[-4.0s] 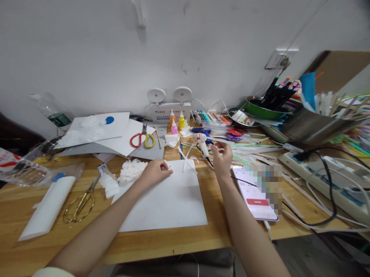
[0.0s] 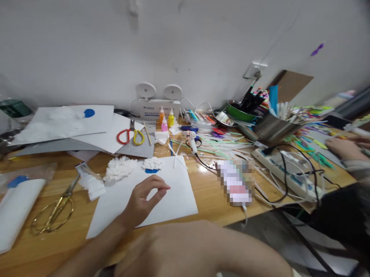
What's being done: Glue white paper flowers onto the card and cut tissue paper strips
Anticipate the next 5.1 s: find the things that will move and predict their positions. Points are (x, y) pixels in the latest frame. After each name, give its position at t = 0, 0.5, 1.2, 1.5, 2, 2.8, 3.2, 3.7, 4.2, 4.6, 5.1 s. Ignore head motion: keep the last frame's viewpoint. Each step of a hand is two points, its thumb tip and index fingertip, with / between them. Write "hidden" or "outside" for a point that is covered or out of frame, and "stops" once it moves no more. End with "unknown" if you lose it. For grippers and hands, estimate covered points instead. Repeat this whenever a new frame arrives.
left hand: (165, 192)/(170, 190) (208, 214)/(229, 215) (162, 187)/(160, 189) (139, 170)/(138, 172) (135, 166)/(134, 169) (154, 176)/(156, 177) (166, 187)/(164, 183) (170, 176)/(176, 175) (159, 167)/(160, 167) (158, 164)/(159, 164) (161, 166)/(161, 167)

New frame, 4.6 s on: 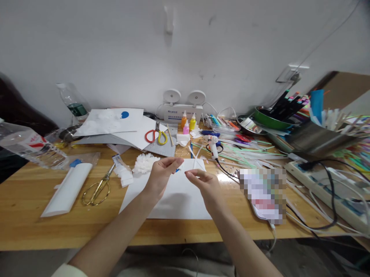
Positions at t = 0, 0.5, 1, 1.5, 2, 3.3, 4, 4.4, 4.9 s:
left hand: (182, 160)/(182, 161) (185, 162)/(185, 163) (181, 165)/(181, 166) (185, 174)/(187, 170) (175, 164)/(176, 169) (183, 183)/(186, 174) (119, 154)/(115, 158) (107, 151)/(104, 151) (104, 155)/(102, 155)
right hand: (186, 173)/(185, 175) (180, 174)/(178, 175) (191, 167)/(189, 170) (188, 170)/(187, 173) (194, 168)/(188, 172) (183, 175)/(181, 177) (201, 172)/(198, 172) (215, 172)/(211, 172) (194, 169)/(195, 169)

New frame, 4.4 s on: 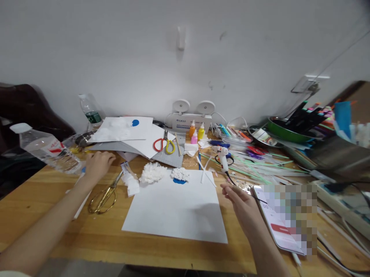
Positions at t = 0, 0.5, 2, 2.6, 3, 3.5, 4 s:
left hand: (117, 158)/(114, 158) (115, 162)/(113, 162) (185, 176)/(184, 180) (186, 184)/(188, 187) (186, 184)/(186, 189) (185, 185)/(187, 187) (186, 185)/(190, 185)
right hand: (226, 188)/(221, 186) (202, 181)/(204, 181) (193, 176)/(191, 177) (190, 184)/(190, 187) (190, 185)/(190, 186) (188, 187)/(189, 189) (190, 184)/(191, 186)

